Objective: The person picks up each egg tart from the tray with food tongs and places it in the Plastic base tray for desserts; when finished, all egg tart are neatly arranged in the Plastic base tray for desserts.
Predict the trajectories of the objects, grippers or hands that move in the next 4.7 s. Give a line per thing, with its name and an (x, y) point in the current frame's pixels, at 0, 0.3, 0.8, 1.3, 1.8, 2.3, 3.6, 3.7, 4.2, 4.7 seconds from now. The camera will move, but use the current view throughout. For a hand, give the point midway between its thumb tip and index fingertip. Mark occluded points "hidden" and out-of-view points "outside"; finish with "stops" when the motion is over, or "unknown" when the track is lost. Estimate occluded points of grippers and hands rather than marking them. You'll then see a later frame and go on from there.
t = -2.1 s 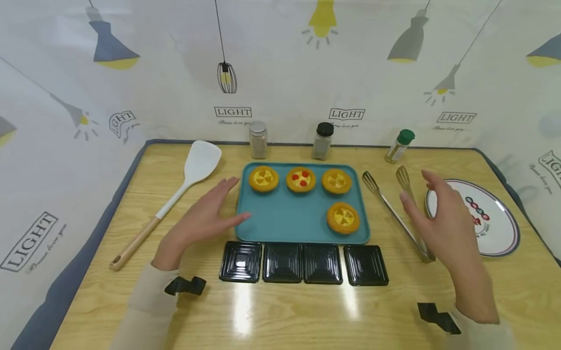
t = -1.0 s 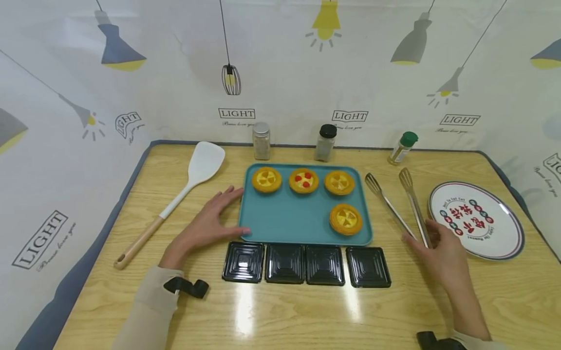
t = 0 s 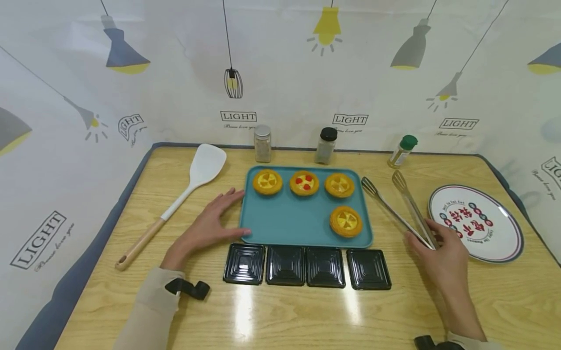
metal food tongs: (401, 212) (403, 211) (405, 211) (362, 194) (309, 192) (303, 194) (306, 192) (308, 202) (296, 264) (297, 266)
egg tart with yellow fruit: (267, 182) (267, 182) (267, 182) (267, 182) (267, 182) (267, 182) (260, 175) (256, 186) (242, 257) (246, 261)
right hand: (411, 224) (414, 220) (416, 219) (374, 204) (321, 200) (313, 204) (326, 203) (328, 212) (324, 264) (324, 269)

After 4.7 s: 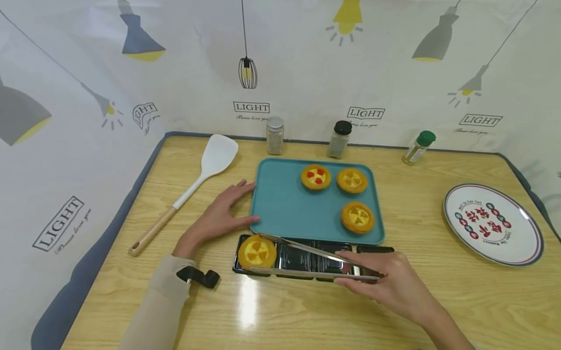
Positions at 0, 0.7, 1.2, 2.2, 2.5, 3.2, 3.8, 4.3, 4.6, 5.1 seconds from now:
metal food tongs: (311, 262) (336, 231) (367, 185) (357, 191) (355, 191) (357, 185) (366, 243) (358, 269) (358, 269) (393, 203)
egg tart with red berries: (316, 178) (316, 178) (316, 178) (316, 178) (316, 178) (314, 168) (301, 223) (296, 258) stops
right hand: (336, 265) (353, 237) (374, 194) (367, 198) (364, 199) (368, 197) (386, 248) (378, 274) (378, 273) (405, 214)

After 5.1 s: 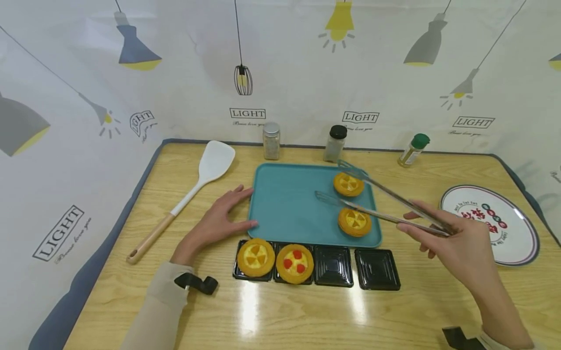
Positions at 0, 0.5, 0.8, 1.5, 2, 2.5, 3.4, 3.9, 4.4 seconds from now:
metal food tongs: (389, 205) (388, 193) (393, 193) (392, 198) (392, 198) (392, 196) (410, 268) (404, 281) (399, 278)
egg tart with yellow fruit: (349, 185) (349, 185) (349, 185) (349, 185) (350, 184) (349, 181) (339, 252) (335, 265) (334, 264)
right hand: (401, 215) (401, 203) (405, 202) (402, 206) (400, 207) (403, 206) (430, 271) (419, 280) (418, 277)

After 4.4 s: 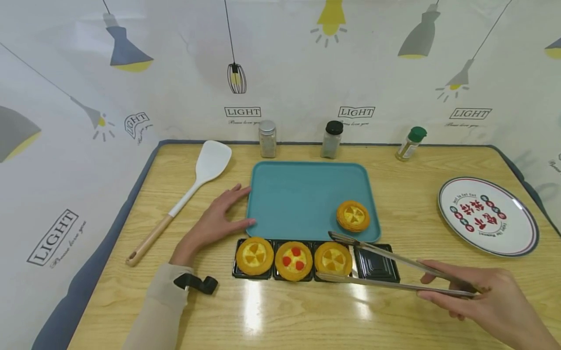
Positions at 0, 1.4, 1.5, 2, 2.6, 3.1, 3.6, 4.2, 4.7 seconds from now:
metal food tongs: (399, 273) (413, 241) (413, 241) (412, 240) (443, 255) (456, 286) (462, 288) (458, 289) (465, 262)
egg tart with yellow fruit: (353, 217) (353, 217) (353, 217) (352, 215) (367, 225) (375, 258) stops
right hand: (417, 271) (427, 246) (426, 246) (426, 247) (461, 259) (475, 289) (483, 291) (476, 291) (482, 265)

